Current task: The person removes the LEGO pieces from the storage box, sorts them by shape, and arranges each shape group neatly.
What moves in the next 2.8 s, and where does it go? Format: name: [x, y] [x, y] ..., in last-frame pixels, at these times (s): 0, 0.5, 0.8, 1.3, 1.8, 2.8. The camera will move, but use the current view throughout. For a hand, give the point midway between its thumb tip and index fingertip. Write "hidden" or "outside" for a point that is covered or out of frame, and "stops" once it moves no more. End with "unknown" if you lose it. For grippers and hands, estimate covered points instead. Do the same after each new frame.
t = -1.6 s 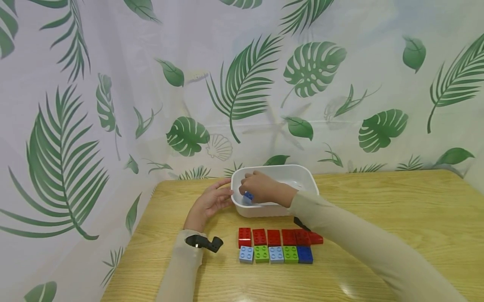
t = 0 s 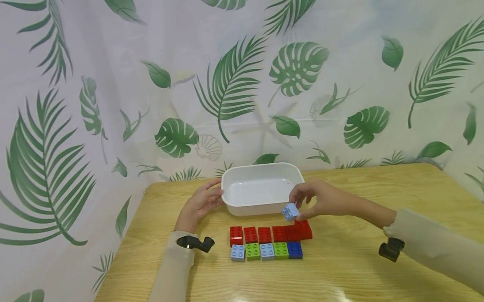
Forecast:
light blue square LEGO brick: [290, 211] [309, 235] [311, 242] [313, 245] [311, 245] [309, 247]
right hand: [297, 207] [314, 227] [316, 233] [318, 236] [317, 238] [314, 240]

